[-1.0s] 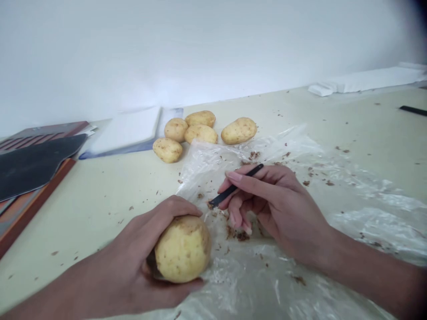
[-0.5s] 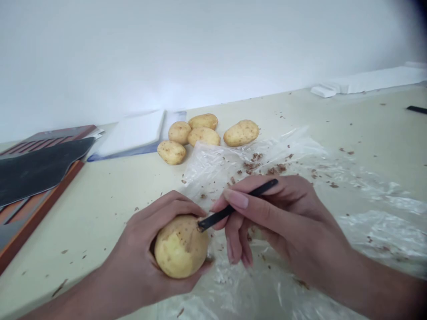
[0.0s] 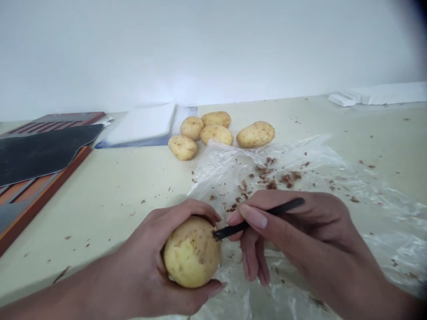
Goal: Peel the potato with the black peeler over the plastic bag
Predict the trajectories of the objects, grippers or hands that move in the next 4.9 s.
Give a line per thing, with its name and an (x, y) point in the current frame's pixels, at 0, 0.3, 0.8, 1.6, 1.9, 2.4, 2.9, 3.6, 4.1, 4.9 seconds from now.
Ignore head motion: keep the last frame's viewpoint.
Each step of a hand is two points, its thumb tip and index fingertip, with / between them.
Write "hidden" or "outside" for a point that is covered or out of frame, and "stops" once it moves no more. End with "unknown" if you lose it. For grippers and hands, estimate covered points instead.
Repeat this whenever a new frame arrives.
partly peeled potato: (192, 252) (192, 253) (194, 252) (200, 244) (203, 243) (202, 248) (185, 252) (179, 282) (189, 246) (205, 249)
thin black peeler: (259, 219) (247, 233) (259, 209) (265, 206) (263, 234) (260, 222) (263, 224) (267, 225) (296, 190) (267, 215)
left hand: (211, 280)/(210, 217) (219, 285)/(215, 231) (220, 276)/(209, 218) (219, 259)/(209, 218) (223, 256)/(207, 217) (219, 255)/(203, 222) (214, 265)/(203, 183) (209, 285)/(221, 203) (214, 252)/(215, 177) (208, 280)/(215, 207)
right hand: (238, 217)/(221, 239) (228, 233)/(219, 244) (242, 214)/(216, 228) (242, 211)/(224, 224) (229, 228)/(220, 239) (235, 208)/(219, 223) (251, 214)/(238, 193) (282, 243)/(238, 226) unknown

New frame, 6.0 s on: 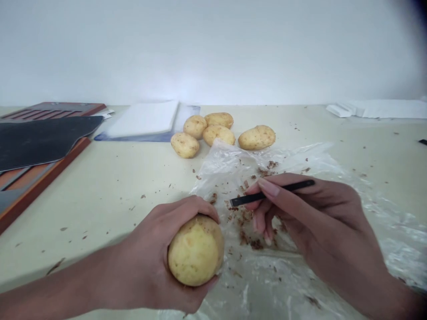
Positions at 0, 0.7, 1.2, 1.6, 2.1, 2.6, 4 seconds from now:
partly peeled potato: (195, 251) (196, 250) (197, 251) (197, 253) (198, 261) (198, 265) (198, 265)
thin black peeler: (272, 193) (279, 206) (251, 211) (264, 197) (258, 208) (252, 227) (256, 222)
left hand: (215, 265)/(210, 211) (211, 275)/(213, 216) unknown
right hand: (255, 194)/(239, 207) (256, 213)/(237, 220) (246, 210)/(233, 230) (255, 202)/(240, 223) (249, 209)/(238, 234) (243, 209)/(235, 244) (245, 230)/(235, 252)

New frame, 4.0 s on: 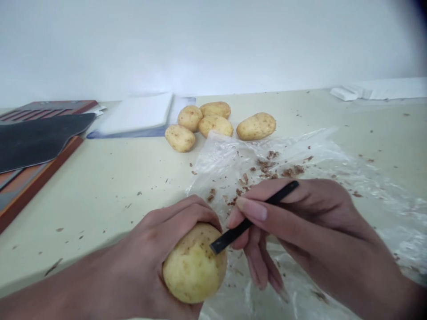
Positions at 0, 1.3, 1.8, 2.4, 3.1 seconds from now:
thin black peeler: (254, 217) (258, 223) (250, 220) (254, 215) (258, 206)
left hand: (200, 284)/(219, 226) (202, 277)/(219, 232) (205, 287)/(220, 228) (210, 302)/(220, 227) (202, 306)/(217, 225)
right hand: (240, 228)/(231, 251) (239, 218)/(230, 254) (239, 208)/(232, 244) (241, 218)/(229, 236) (247, 209)/(238, 242)

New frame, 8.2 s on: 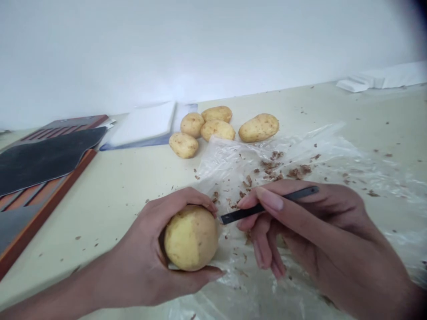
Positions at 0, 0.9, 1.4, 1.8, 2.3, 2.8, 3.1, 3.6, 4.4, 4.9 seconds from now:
partly peeled potato: (191, 238) (203, 259) (204, 260) (204, 259) (204, 258) (207, 263) (207, 264) (206, 261) (204, 256) (202, 249)
thin black peeler: (270, 204) (258, 211) (256, 211) (261, 192) (250, 206) (265, 197) (266, 195) (259, 211) (270, 221) (268, 199)
left hand: (216, 272)/(210, 204) (212, 293)/(215, 221) (215, 289)/(218, 220) (219, 292)/(219, 217) (226, 296)/(222, 216) (226, 309)/(219, 219) (227, 318)/(221, 222) (234, 319)/(224, 222) (213, 288)/(221, 225) (212, 278)/(220, 221)
right hand: (261, 198)/(236, 207) (246, 213)/(230, 227) (250, 222)/(233, 231) (248, 197)/(239, 225) (248, 194)/(238, 230) (253, 188)/(241, 230) (250, 198)/(239, 236) (253, 217)/(243, 243) (262, 162)/(205, 209) (259, 202)/(242, 226)

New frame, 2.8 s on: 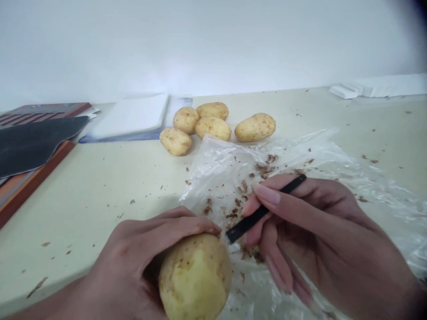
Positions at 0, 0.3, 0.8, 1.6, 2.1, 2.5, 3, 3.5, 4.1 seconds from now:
partly peeled potato: (195, 277) (196, 279) (195, 277) (193, 267) (191, 258) (191, 258) (190, 250) (187, 269) (186, 265)
thin black peeler: (266, 208) (266, 206) (258, 224) (276, 244) (267, 209) (273, 205) (268, 229) (274, 198) (267, 239)
left hand: outside/(211, 227) outside/(213, 231) outside/(217, 231) (202, 303)/(213, 231) (201, 291)/(212, 226) (200, 290)/(208, 228) (208, 281)/(212, 220) (205, 299)/(208, 221) (220, 294)/(206, 213)
right hand: (254, 199)/(237, 243) (251, 211)/(234, 250) (254, 234)/(239, 259) unknown

